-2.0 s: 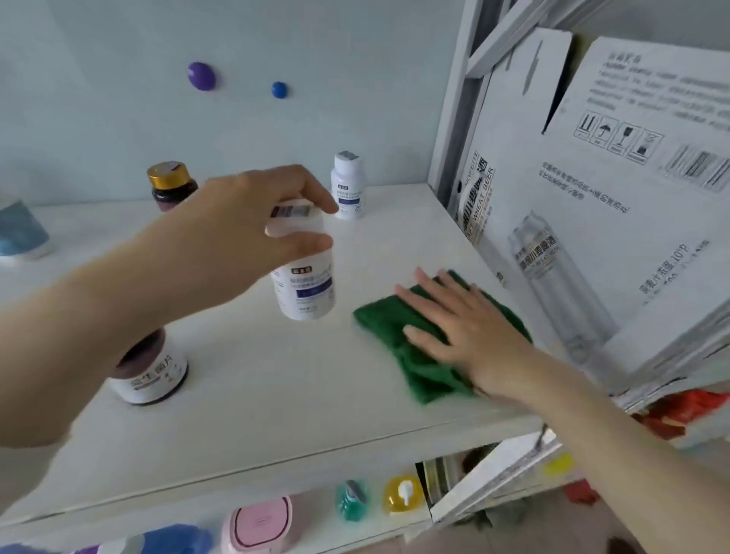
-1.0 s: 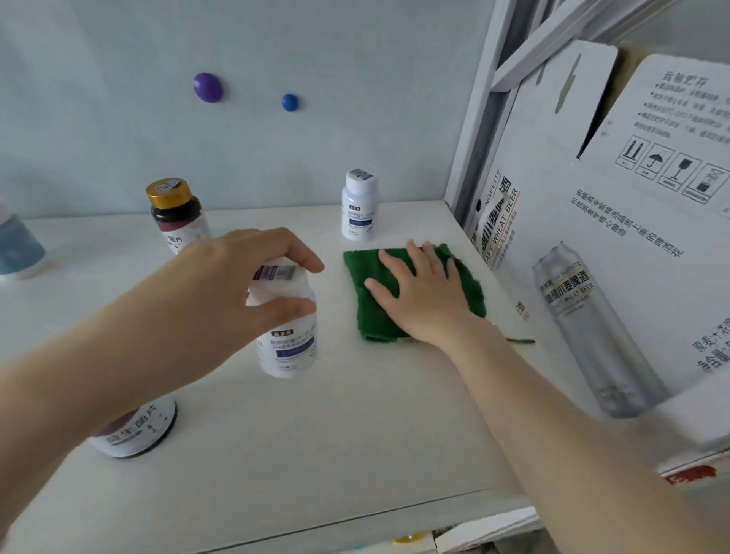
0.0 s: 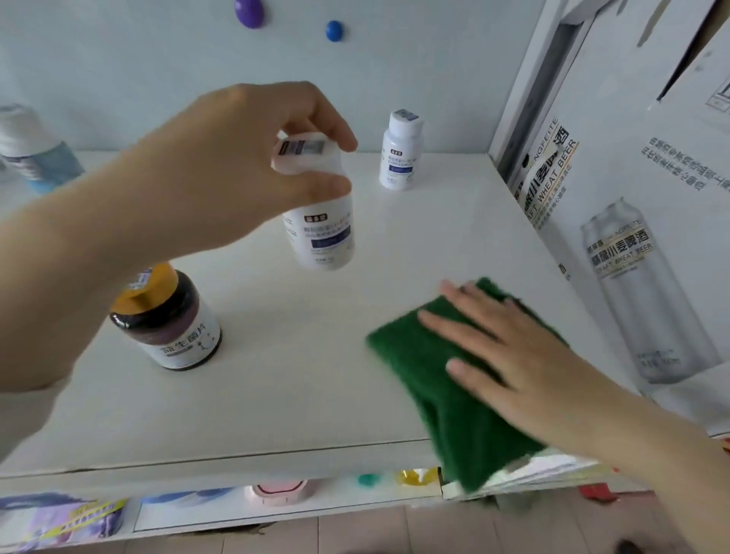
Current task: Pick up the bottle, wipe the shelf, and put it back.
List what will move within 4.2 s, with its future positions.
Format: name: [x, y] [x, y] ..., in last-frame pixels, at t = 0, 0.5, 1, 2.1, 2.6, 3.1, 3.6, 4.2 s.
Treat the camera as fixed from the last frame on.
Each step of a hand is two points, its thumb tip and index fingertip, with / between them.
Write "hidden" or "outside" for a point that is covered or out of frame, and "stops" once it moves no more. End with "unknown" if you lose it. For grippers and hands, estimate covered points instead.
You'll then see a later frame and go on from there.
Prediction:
green cloth: [465, 377] [390, 420] [530, 348] [478, 203] [385, 208] hidden hidden [342, 266]
white bottle with navy stripe: [316, 203] [340, 226] [392, 305] [425, 326] stops
white bottle with navy stripe: [400, 150] [400, 150] [400, 150] [402, 149] [351, 69] hidden hidden [351, 168]
left hand: [355, 181]/[365, 153] [379, 205]/[390, 170] [439, 307]/[453, 269] [414, 153]/[419, 116] [365, 63]/[359, 32] unknown
right hand: [451, 357]/[417, 300] [348, 440]/[321, 381] [484, 321]/[478, 278] [456, 180]/[460, 169] [362, 207]/[342, 183] unknown

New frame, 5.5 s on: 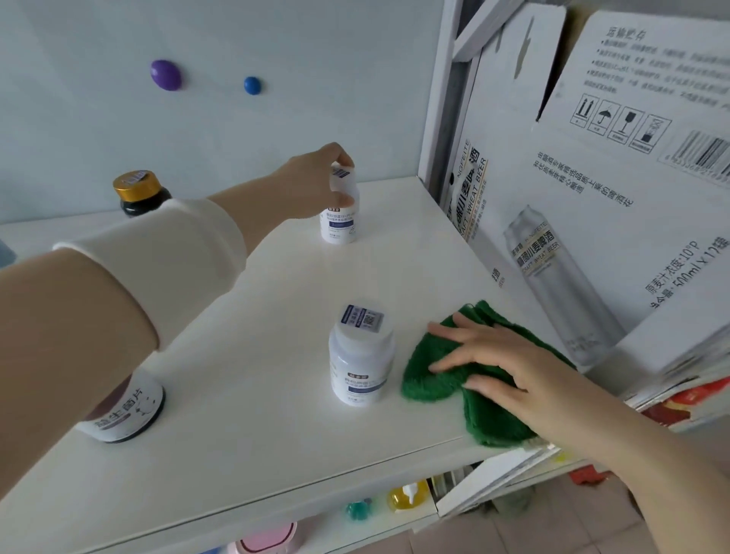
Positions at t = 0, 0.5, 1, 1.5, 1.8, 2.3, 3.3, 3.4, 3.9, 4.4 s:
green cloth: [479, 371] [430, 265] [490, 295] [415, 244] [467, 352] [385, 243] [446, 315] [477, 369] [499, 497] [556, 543]
white bottle with navy stripe: [362, 354] [362, 354] [362, 354] [362, 354] [362, 354] [362, 354] [362, 354] [362, 354] [362, 354] [382, 353]
white bottle with navy stripe: [339, 206] [342, 212] [342, 212] [338, 205] [331, 199] [310, 203] [331, 200] stops
left hand: [351, 195]/[348, 165] [381, 144]/[378, 126] [391, 272]/[371, 229] [351, 187]/[352, 165] [341, 183]/[347, 165] [336, 177]/[342, 159] [350, 178]/[347, 158] [358, 179]/[353, 158] [450, 324]/[446, 262] [416, 335]/[406, 290]
right hand: [449, 380]/[422, 375] [407, 262]/[389, 247] [472, 264]/[459, 235] [394, 238]/[376, 228] [425, 362]/[394, 349] [352, 236]/[348, 217] [417, 307]/[389, 300] [447, 363]/[413, 358] [504, 483]/[469, 472] [533, 494]/[509, 489]

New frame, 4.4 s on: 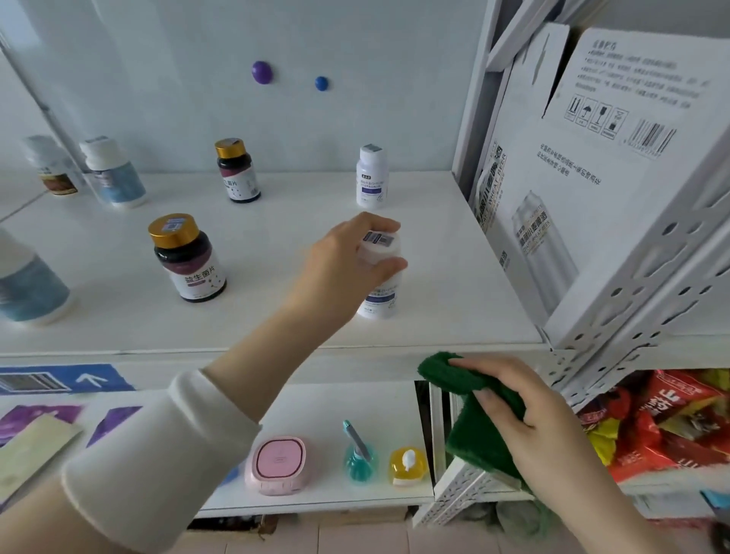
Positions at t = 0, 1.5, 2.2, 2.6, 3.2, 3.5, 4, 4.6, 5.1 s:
green cloth: [477, 411] [293, 260] [268, 240] [313, 246] [263, 300] [246, 357] [265, 325] [63, 294] [190, 228]
white bottle with navy stripe: [379, 274] [416, 282] stops
dark bottle with gold cap: [188, 258] [151, 255] [65, 187] [89, 204] [151, 218] [192, 245] [211, 257] [217, 256] [217, 256]
white bottle with light blue label: [27, 280] [27, 280] [27, 280] [27, 280] [27, 280] [27, 280] [27, 280] [43, 279] outside
left hand: [401, 255]/[399, 222] [169, 250]/[154, 210] [94, 176]/[56, 131] [110, 192]/[85, 148] [165, 203]/[144, 169] [200, 230]/[192, 196] [216, 246]/[211, 204] outside/[14, 217] outside
right hand: [472, 385]/[446, 362] [273, 243]/[268, 228] [231, 230]/[229, 214] [284, 226]/[280, 207] [229, 282]/[223, 259] [241, 387]/[206, 355] [262, 322]/[240, 305] [60, 285]/[42, 255] [160, 222]/[167, 203]

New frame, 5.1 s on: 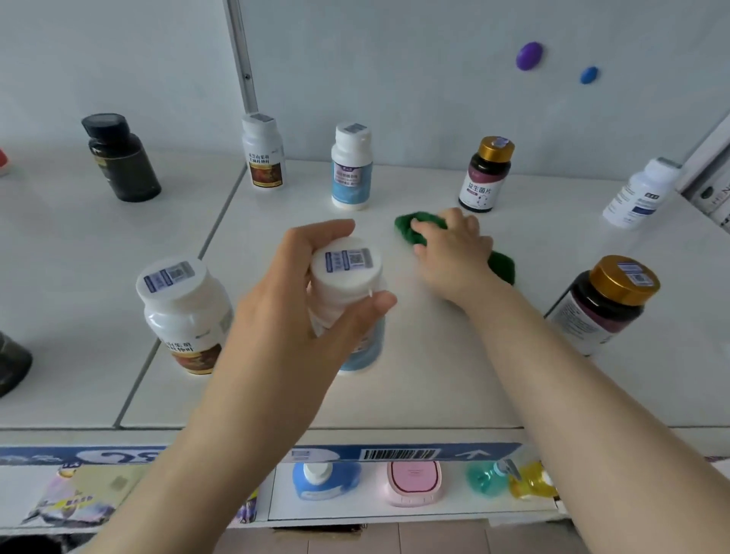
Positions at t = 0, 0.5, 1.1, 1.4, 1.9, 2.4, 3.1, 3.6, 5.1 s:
green cloth: [451, 244] [452, 236] [458, 250] [417, 360] [469, 428] [454, 445] [259, 386] [216, 279] [234, 363]
white bottle with light blue label: [347, 304] [322, 286] [312, 276] [344, 271] [425, 309] stops
white bottle with brown label: [187, 315] [187, 315] [187, 315] [187, 315] [187, 315] [187, 315] [181, 286] outside [124, 259]
left hand: [408, 294]/[366, 229] [365, 278]/[343, 198] [360, 262]/[335, 167] [416, 251]/[366, 172] [465, 295]/[435, 234] [326, 297]/[296, 208] [93, 274]/[60, 226] outside [89, 222]/[56, 194]
right hand: [419, 235]/[411, 209] [432, 222]/[419, 196] [431, 232]/[421, 209] [361, 348]/[345, 323] [487, 490]/[449, 433] [448, 431]/[403, 390] [224, 400]/[217, 352] [160, 271]/[153, 253] [209, 357]/[168, 329]

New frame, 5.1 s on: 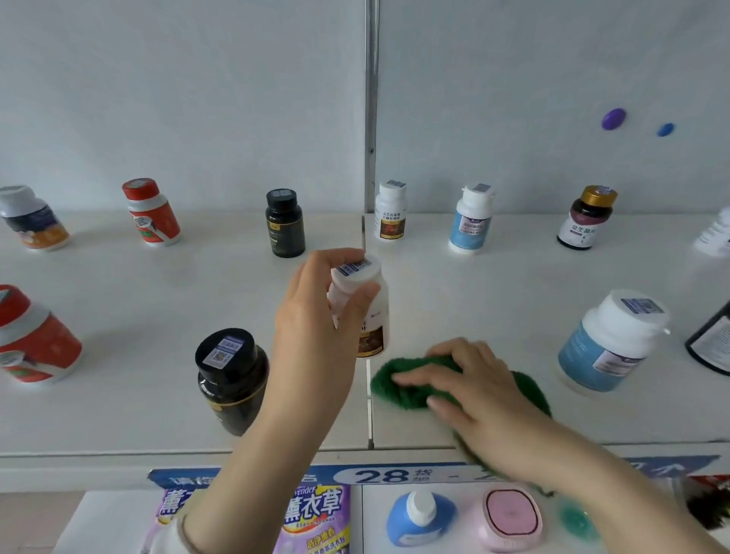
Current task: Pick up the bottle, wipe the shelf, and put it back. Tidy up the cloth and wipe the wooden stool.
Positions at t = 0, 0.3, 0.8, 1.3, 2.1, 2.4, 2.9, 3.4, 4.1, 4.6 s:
green cloth: [451, 391] [454, 283] [476, 445] [497, 465] outside outside hidden outside outside outside
white bottle with brown label: [360, 306] [362, 295] [414, 302] [442, 309] [434, 308] [434, 308] hidden hidden hidden hidden
left hand: [375, 279]/[376, 260] [367, 266]/[370, 247] [418, 270]/[423, 253] [446, 282]/[450, 259] [360, 541]/outside outside unknown
right hand: [423, 386]/[386, 363] [430, 272]/[415, 254] [462, 473]/[429, 442] [484, 492]/[449, 463] outside outside unknown

